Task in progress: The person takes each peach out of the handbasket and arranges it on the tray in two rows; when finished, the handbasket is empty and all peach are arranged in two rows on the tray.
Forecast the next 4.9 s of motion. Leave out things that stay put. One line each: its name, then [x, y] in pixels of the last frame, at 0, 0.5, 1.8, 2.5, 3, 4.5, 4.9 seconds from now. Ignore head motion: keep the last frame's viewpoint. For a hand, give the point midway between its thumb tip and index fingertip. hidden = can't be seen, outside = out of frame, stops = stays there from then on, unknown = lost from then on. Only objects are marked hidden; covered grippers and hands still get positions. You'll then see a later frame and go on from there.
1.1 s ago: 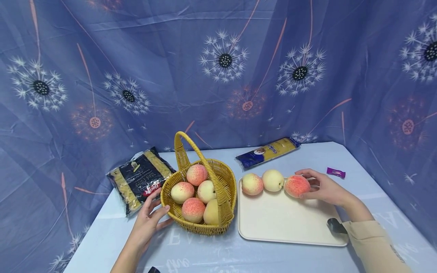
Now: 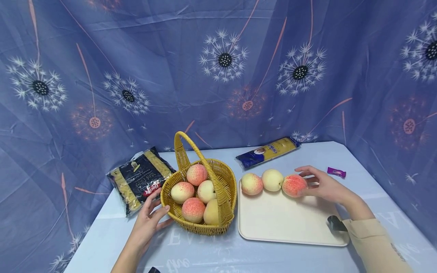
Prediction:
pink speckled peach: [197, 174] [197, 174] [197, 174] [197, 174] [197, 174] [216, 161] [229, 155]
right hand: [299, 182] [286, 163] [202, 158] [191, 169] [192, 175] [212, 160] [227, 153]

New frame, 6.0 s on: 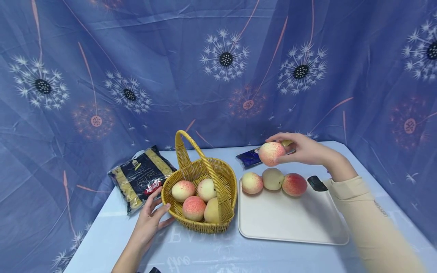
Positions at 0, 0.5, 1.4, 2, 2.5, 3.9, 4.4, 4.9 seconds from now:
pink speckled peach: [272, 153] [295, 159] [321, 181] [321, 186] [319, 187] stops
right hand: [272, 154] [297, 159] [322, 180] [320, 186] [320, 188] [323, 184] [305, 164] [261, 150]

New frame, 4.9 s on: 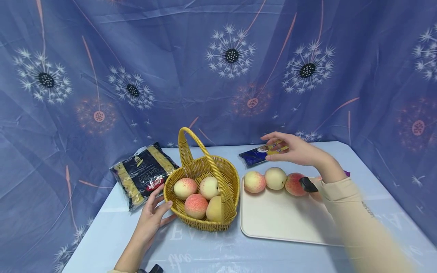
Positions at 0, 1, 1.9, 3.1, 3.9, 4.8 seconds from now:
cream and pink speckled peach: [210, 187] [210, 187] [209, 187] [208, 179] [228, 162] [246, 170]
right hand: [265, 149] [208, 162] [204, 185] [203, 180] [225, 160] [242, 169]

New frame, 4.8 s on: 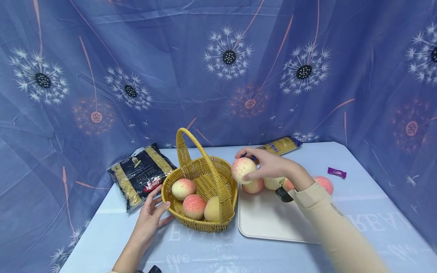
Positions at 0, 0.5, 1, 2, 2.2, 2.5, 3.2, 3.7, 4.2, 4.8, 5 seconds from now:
cream and pink speckled peach: [244, 171] [255, 179] [260, 189] [261, 204] [259, 206] [258, 207] [255, 208] stops
right hand: [240, 169] [251, 179] [258, 190] [259, 205] [258, 207] [258, 209] [256, 211] [255, 211] [258, 212] [242, 187] [226, 185]

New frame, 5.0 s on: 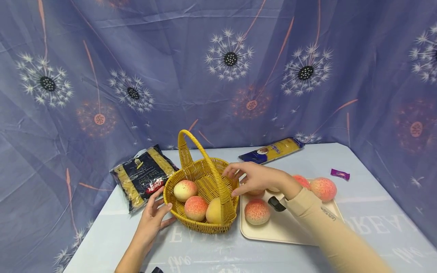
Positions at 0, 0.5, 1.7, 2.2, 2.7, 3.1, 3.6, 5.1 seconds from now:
yellow peach with red tip: [217, 211] [217, 211] [219, 203] [219, 190] [219, 190] [218, 190] [216, 181] [253, 168]
right hand: [228, 186] [211, 202] [213, 198] [216, 190] [216, 190] [215, 191] [211, 180] [252, 166]

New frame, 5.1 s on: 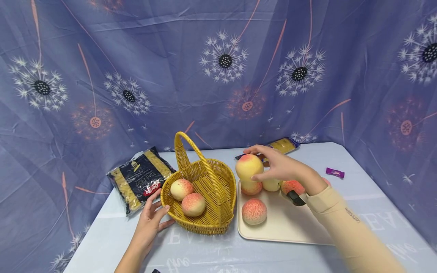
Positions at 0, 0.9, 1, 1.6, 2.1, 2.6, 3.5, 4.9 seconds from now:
yellow peach with red tip: [249, 168] [273, 183] [275, 184] [281, 195] [283, 201] [284, 206] [282, 212] [279, 210]
right hand: [248, 166] [275, 184] [277, 186] [282, 196] [285, 202] [286, 207] [284, 212] [282, 212]

